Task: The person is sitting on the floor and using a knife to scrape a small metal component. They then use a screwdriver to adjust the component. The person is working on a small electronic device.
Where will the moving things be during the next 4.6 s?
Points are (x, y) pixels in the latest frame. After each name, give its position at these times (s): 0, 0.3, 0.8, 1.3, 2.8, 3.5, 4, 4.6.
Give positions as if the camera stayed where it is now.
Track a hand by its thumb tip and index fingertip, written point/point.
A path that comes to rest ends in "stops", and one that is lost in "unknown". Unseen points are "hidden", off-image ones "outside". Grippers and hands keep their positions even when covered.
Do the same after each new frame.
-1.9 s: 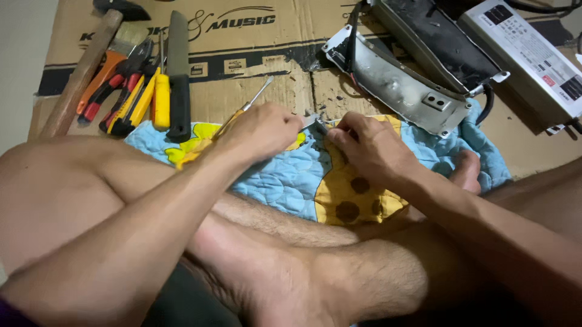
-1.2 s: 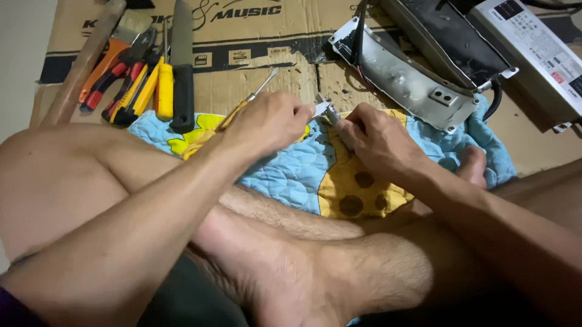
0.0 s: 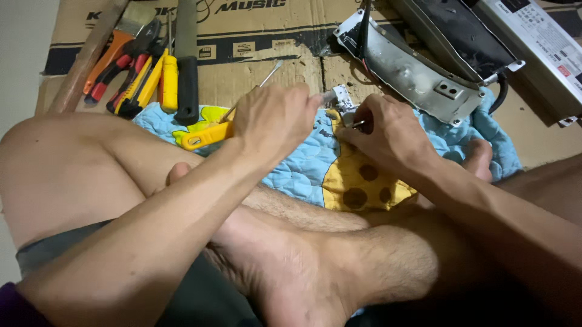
yellow utility knife: (250, 124) (252, 123) (258, 131) (245, 129) (251, 97) (244, 106) (226, 109) (223, 109)
small white circuit board: (346, 106) (338, 110) (338, 111) (335, 112) (336, 122) (332, 122) (327, 121) (325, 110)
left hand: (321, 103)/(299, 119) (315, 108)/(297, 120) (320, 119)/(305, 125) (312, 126)/(298, 133) (317, 120)/(310, 122) (312, 114)/(306, 122) (292, 101)/(286, 115) (292, 109)/(281, 122)
right hand: (342, 134)/(359, 120) (342, 137)/(352, 122) (344, 138)/(350, 124) (346, 141)/(352, 128) (347, 128)/(344, 115) (350, 121)/(351, 121) (355, 114)/(349, 102) (336, 132)/(347, 120)

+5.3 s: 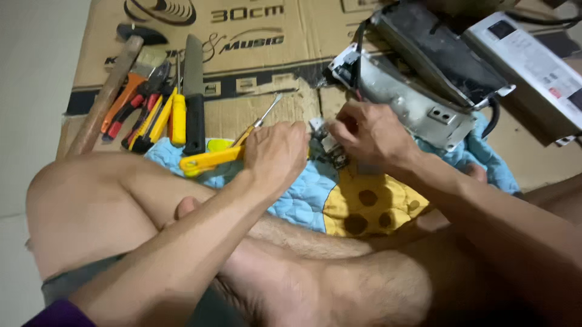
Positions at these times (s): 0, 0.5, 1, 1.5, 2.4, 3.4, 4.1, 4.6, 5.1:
yellow utility knife: (242, 153) (244, 162) (246, 161) (243, 160) (261, 167) (251, 159) (250, 161) (249, 161) (246, 159)
left hand: (302, 140)/(296, 148) (304, 142)/(299, 151) (307, 140)/(303, 148) (310, 138)/(306, 140) (323, 142)/(310, 167) (317, 139)/(305, 150) (315, 134)/(300, 145) (316, 135)/(299, 152) (309, 136)/(297, 147)
right hand: (331, 122)/(342, 125) (330, 159)/(343, 140) (331, 160)/(346, 144) (338, 164)/(351, 154) (341, 147)/(338, 152) (338, 149)/(335, 153) (332, 151)/(328, 159) stops

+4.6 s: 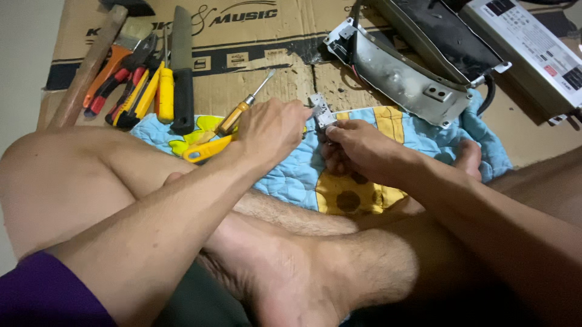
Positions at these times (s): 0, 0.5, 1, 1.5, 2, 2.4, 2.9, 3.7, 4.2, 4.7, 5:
left hand: (308, 110)/(291, 128) (301, 111)/(289, 123) (303, 112)/(292, 131) (301, 109)/(289, 126) (306, 114)/(290, 129) (298, 116)/(291, 129) (294, 123)/(290, 129) (294, 117)/(290, 127) (299, 120)/(294, 127) (289, 117)/(283, 126) (298, 125)/(294, 132)
right hand: (325, 131)/(320, 137) (325, 127)/(321, 134) (324, 129)/(318, 141) (326, 130)/(320, 140) (322, 132)/(319, 146) (320, 137)/(322, 150) (318, 136)/(320, 149) (325, 131)/(321, 143) (325, 134)/(329, 144) stops

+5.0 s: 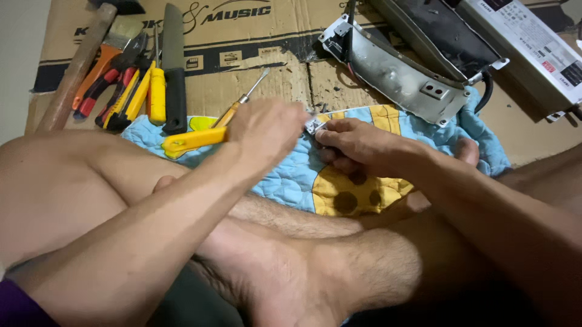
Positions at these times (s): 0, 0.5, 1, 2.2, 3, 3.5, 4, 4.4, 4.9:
left hand: (294, 126)/(290, 132) (282, 123)/(281, 134) (273, 113)/(280, 127) (284, 102)/(275, 122) (283, 117)/(282, 132) (282, 108)/(276, 125) (291, 106)/(275, 125) (286, 108)/(272, 124) (290, 115)/(279, 130)

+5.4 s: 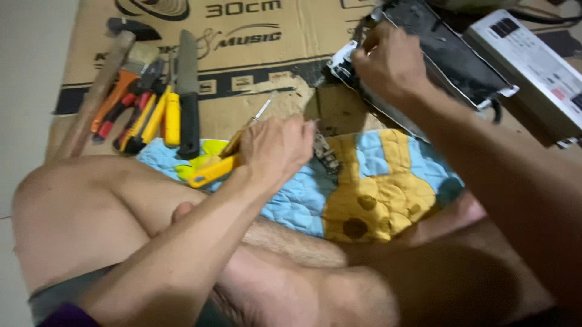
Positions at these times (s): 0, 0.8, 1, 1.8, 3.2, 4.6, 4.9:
yellow utility knife: (240, 160) (250, 193) hidden hidden hidden hidden hidden
left hand: (310, 122)/(297, 133) (348, 133)/(346, 149) (352, 139)/(351, 129) (351, 137)/(353, 122) (351, 127)/(357, 119) (354, 124)/(355, 118) (358, 127)/(357, 119)
right hand: (356, 52)/(363, 53) (352, 139)/(356, 141) (350, 139)/(348, 138) (357, 129)/(354, 129) (355, 127)/(361, 125) (367, 124)/(364, 121) (362, 132)/(376, 116)

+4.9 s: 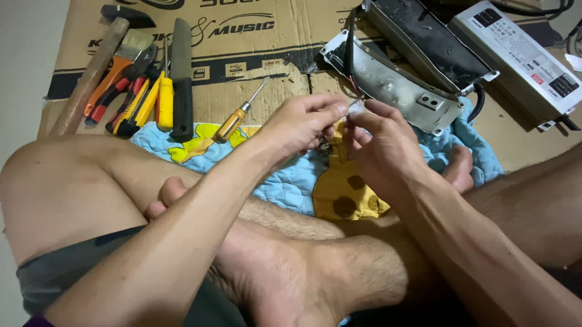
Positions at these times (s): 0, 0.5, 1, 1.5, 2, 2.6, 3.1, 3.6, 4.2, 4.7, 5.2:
small flat gray piece: (356, 108) (352, 108) (348, 118) (350, 112) (341, 114) (350, 111) (350, 107) (354, 107) stops
left hand: (346, 108)/(346, 102) (346, 110)/(345, 102) (340, 119)/(338, 102) (339, 118)/(340, 108) (315, 89)/(314, 88) (342, 109)/(341, 97) (342, 111)/(343, 104) (342, 115)/(343, 105) (340, 109)/(344, 105) (336, 107)/(341, 105) (348, 106)/(350, 102)
right hand: (350, 114)/(364, 101) (346, 117)/(353, 109) (349, 119)/(349, 115) (346, 117)/(355, 110) (348, 118)/(364, 117) (344, 116)/(361, 108) (344, 113)/(348, 110) (347, 115)/(348, 117) (348, 115)/(349, 115) (349, 113)/(349, 113) (346, 107)/(348, 109)

